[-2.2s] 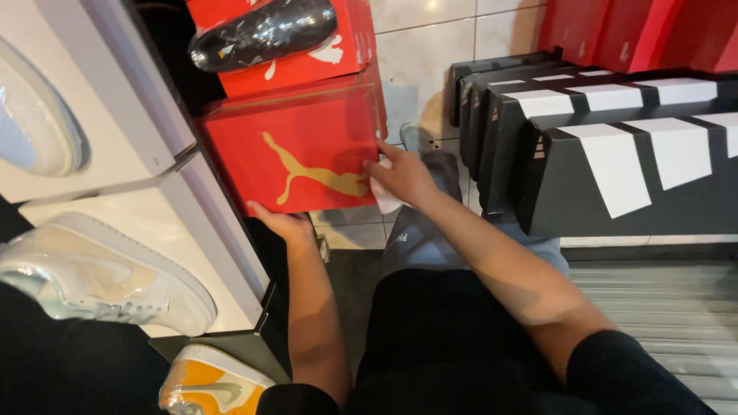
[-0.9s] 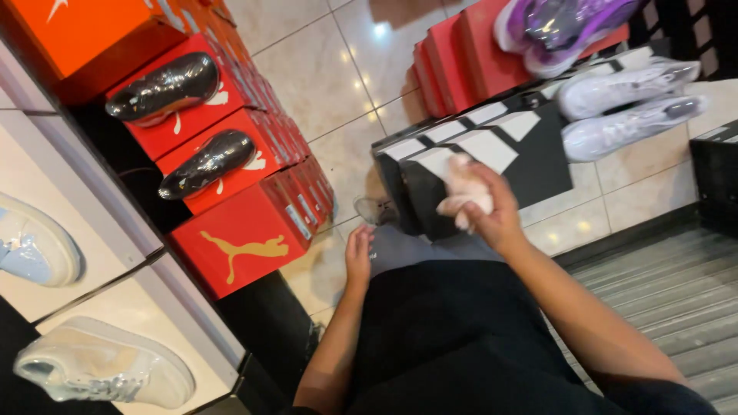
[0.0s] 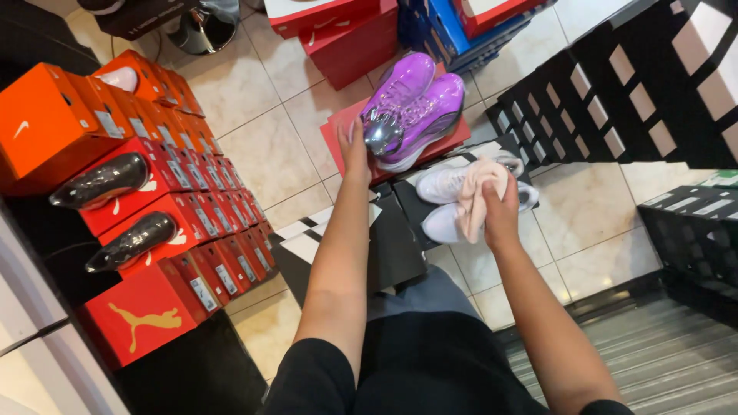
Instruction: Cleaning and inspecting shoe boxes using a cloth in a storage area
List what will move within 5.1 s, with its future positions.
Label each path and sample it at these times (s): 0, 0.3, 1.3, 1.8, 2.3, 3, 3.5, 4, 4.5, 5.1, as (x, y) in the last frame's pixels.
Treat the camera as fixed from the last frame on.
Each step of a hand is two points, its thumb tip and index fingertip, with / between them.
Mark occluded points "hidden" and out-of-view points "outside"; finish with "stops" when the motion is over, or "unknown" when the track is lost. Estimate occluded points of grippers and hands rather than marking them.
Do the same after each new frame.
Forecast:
pale pink cloth: (477, 196) (476, 184) (414, 280) (406, 400) (395, 409) outside outside outside outside outside
plastic-wrapped pair of purple sneakers: (413, 112) (414, 115) (365, 255) (363, 292) (319, 337) (270, 277) (254, 300) (242, 362) (292, 353) outside
left hand: (360, 114)/(340, 121) (364, 129)/(356, 128) (299, 280)/(292, 261) (244, 323)/(287, 302) outside/(237, 382) outside/(198, 361) outside/(195, 354) outside/(203, 356) outside/(210, 349) outside
right hand: (485, 180)/(499, 163) (487, 168)/(495, 154) (400, 262)/(411, 242) (404, 396)/(434, 366) outside outside outside outside outside/(311, 405) outside

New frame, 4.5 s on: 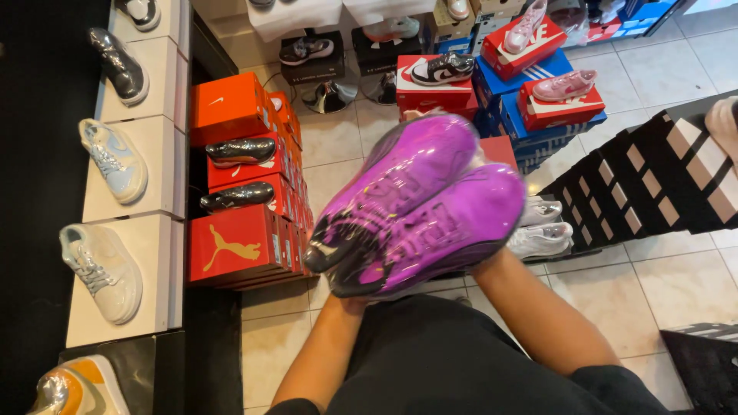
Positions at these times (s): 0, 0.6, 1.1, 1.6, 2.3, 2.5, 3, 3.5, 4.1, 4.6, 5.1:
pale pink cloth: (453, 172) (521, 195) (409, 274) (433, 234) (388, 209) (404, 242) hidden hidden (431, 233) (465, 181) (519, 200)
plastic-wrapped pair of purple sneakers: (415, 207) (429, 208) (374, 200) (364, 190) (411, 135) (409, 140) (459, 162) (443, 211) (405, 158) (417, 188) (454, 226)
left hand: (317, 214)/(357, 197) (354, 220)/(363, 187) (357, 223)/(371, 198) (353, 214)/(371, 198) (362, 201)/(388, 184) (352, 205)/(370, 184) (382, 208)/(359, 176) (368, 197)/(412, 188) (369, 192)/(385, 179) (389, 214)/(380, 193) (422, 211)/(423, 189)
right hand: (498, 157)/(480, 150) (501, 169)/(550, 134) (423, 322)/(393, 325) (431, 275)/(423, 255) (365, 260)/(337, 241) (407, 254)/(382, 277) (474, 200)/(464, 189) (543, 169)/(528, 145) (432, 268)/(436, 252) (476, 208)/(481, 171) (517, 203)/(489, 204)

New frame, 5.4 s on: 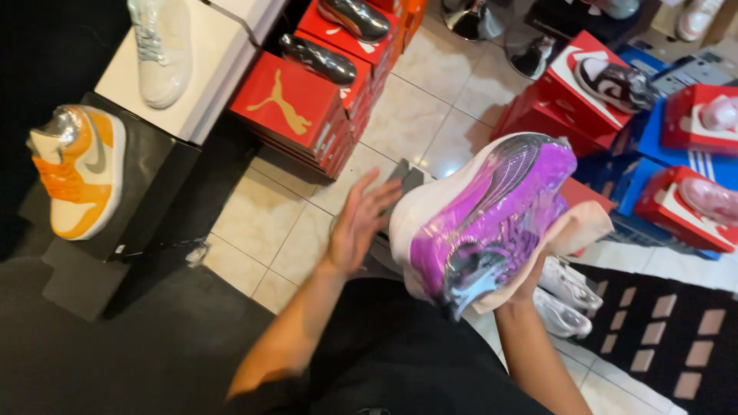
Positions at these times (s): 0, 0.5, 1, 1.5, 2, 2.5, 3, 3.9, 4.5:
pale pink cloth: (559, 242) (374, 175) (325, 153) (318, 145) (458, 204) (580, 245) (578, 220) (505, 250) (462, 225)
plastic-wrapped pair of purple sneakers: (484, 219) (327, 123) (301, 104) (282, 81) (288, 76) stops
red Puma shoe box with gold logo: (582, 205) (582, 205) (582, 205) (582, 205) (582, 205) (535, 184) (533, 180) (445, 218) (444, 218)
left hand: (350, 195)/(375, 169) (258, 98)/(271, 91) (261, 65)/(263, 65) (295, 110)/(297, 91) (394, 152)/(403, 140) (508, 170)/(493, 149) (510, 156)/(497, 152) (405, 190)/(396, 165) (403, 178)/(406, 161)
right hand: (527, 245)/(503, 223) (364, 175)/(376, 168) (317, 143)/(328, 146) (309, 134)/(326, 135) (470, 204)/(475, 203) (603, 247)/(603, 242) (589, 212)/(582, 219) (492, 256)/(530, 258) (445, 237)/(452, 214)

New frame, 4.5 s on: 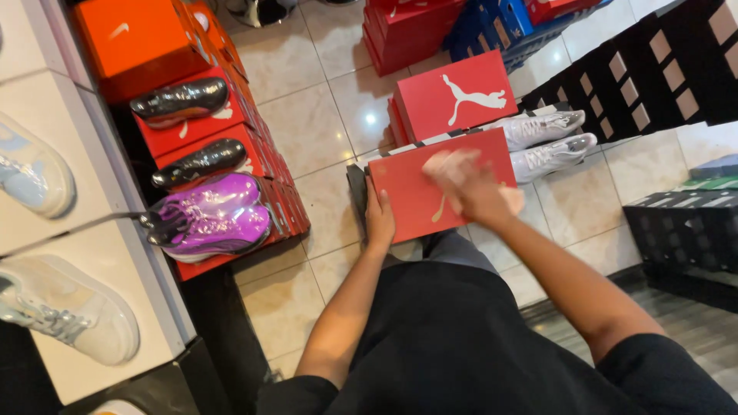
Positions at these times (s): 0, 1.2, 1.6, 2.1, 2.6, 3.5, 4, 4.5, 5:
pale pink cloth: (459, 175) (404, 187) (458, 123) (496, 153) (510, 201) (417, 213) (376, 176) (483, 129) (376, 165)
red Puma shoe box with gold logo: (442, 184) (445, 180) (444, 174) (440, 178) (443, 174) (447, 167) (453, 168) stops
left hand: (385, 192)/(370, 176) (381, 192)/(364, 177) (384, 184)/(372, 170) (385, 190)/(368, 174) (384, 188)/(366, 171) (433, 224)/(416, 202) (367, 168)/(362, 169) (500, 107)/(483, 115) (381, 145)/(367, 147)
right hand: (455, 195)/(443, 175) (416, 216)/(394, 203) (432, 142)/(433, 107) (490, 137)/(501, 105) (527, 191)/(532, 188) (445, 205)/(425, 199) (471, 165)/(499, 116) (477, 165)/(508, 123) (476, 166)/(508, 122)

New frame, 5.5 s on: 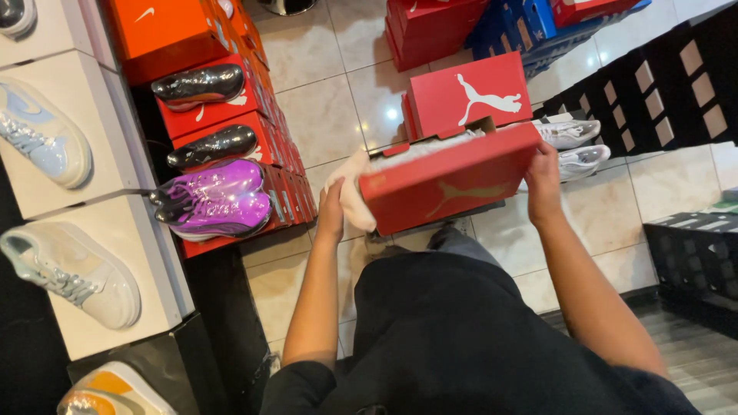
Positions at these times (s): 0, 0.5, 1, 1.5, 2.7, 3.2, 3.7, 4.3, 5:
pale pink cloth: (352, 190) (408, 259) (484, 278) (488, 242) (490, 209) (669, 262) (504, 210) (547, 199) (554, 90)
red Puma shoe box with gold logo: (450, 179) (454, 207) (462, 223) (461, 220) (448, 205) (446, 197) (429, 182) (427, 196) (419, 218)
left hand: (345, 174)/(342, 176) (411, 252)/(404, 234) (484, 280)/(467, 257) (414, 273)/(401, 262) (390, 265)/(399, 258) (371, 255)/(371, 226) (378, 189)/(354, 170) (384, 187)/(360, 156) (431, 107)/(404, 90)
right hand: (538, 155)/(538, 136) (559, 246)/(544, 204) (545, 255)/(545, 214) (503, 258)/(480, 242) (493, 234)/(475, 217) (679, 238)/(624, 246) (481, 183)/(493, 180) (542, 182)/(546, 167) (542, 78)/(549, 75)

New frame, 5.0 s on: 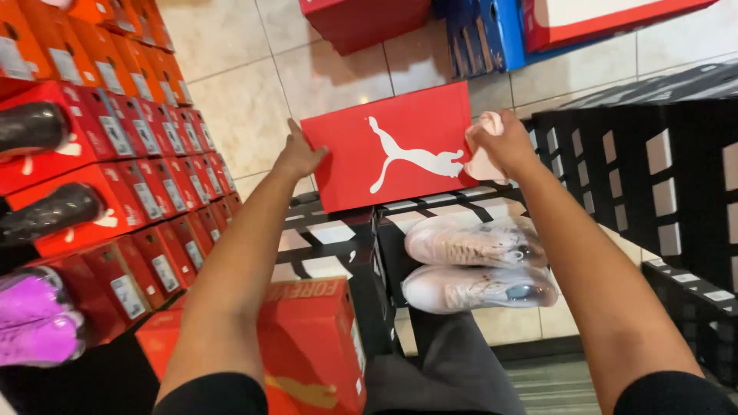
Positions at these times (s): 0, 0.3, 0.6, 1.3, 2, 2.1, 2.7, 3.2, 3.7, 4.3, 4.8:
pale pink cloth: (487, 150) (472, 157) (479, 143) outside outside outside (122, 376) (262, 409) outside (356, 360) outside
red Puma shoe box with white logo: (391, 146) (386, 136) (384, 121) outside outside outside outside outside outside outside outside
left hand: (325, 150)/(290, 122) (331, 128)/(313, 134) (317, 119)/(318, 126) outside outside/(39, 405) outside/(44, 404) outside outside outside/(55, 410) outside outside
right hand: (468, 134)/(486, 122) (453, 134)/(464, 120) (464, 122)/(465, 105) outside/(464, 410) outside outside (33, 399)/(69, 362) (192, 370)/(192, 329) outside/(173, 405) (339, 389)/(362, 326) outside/(366, 375)

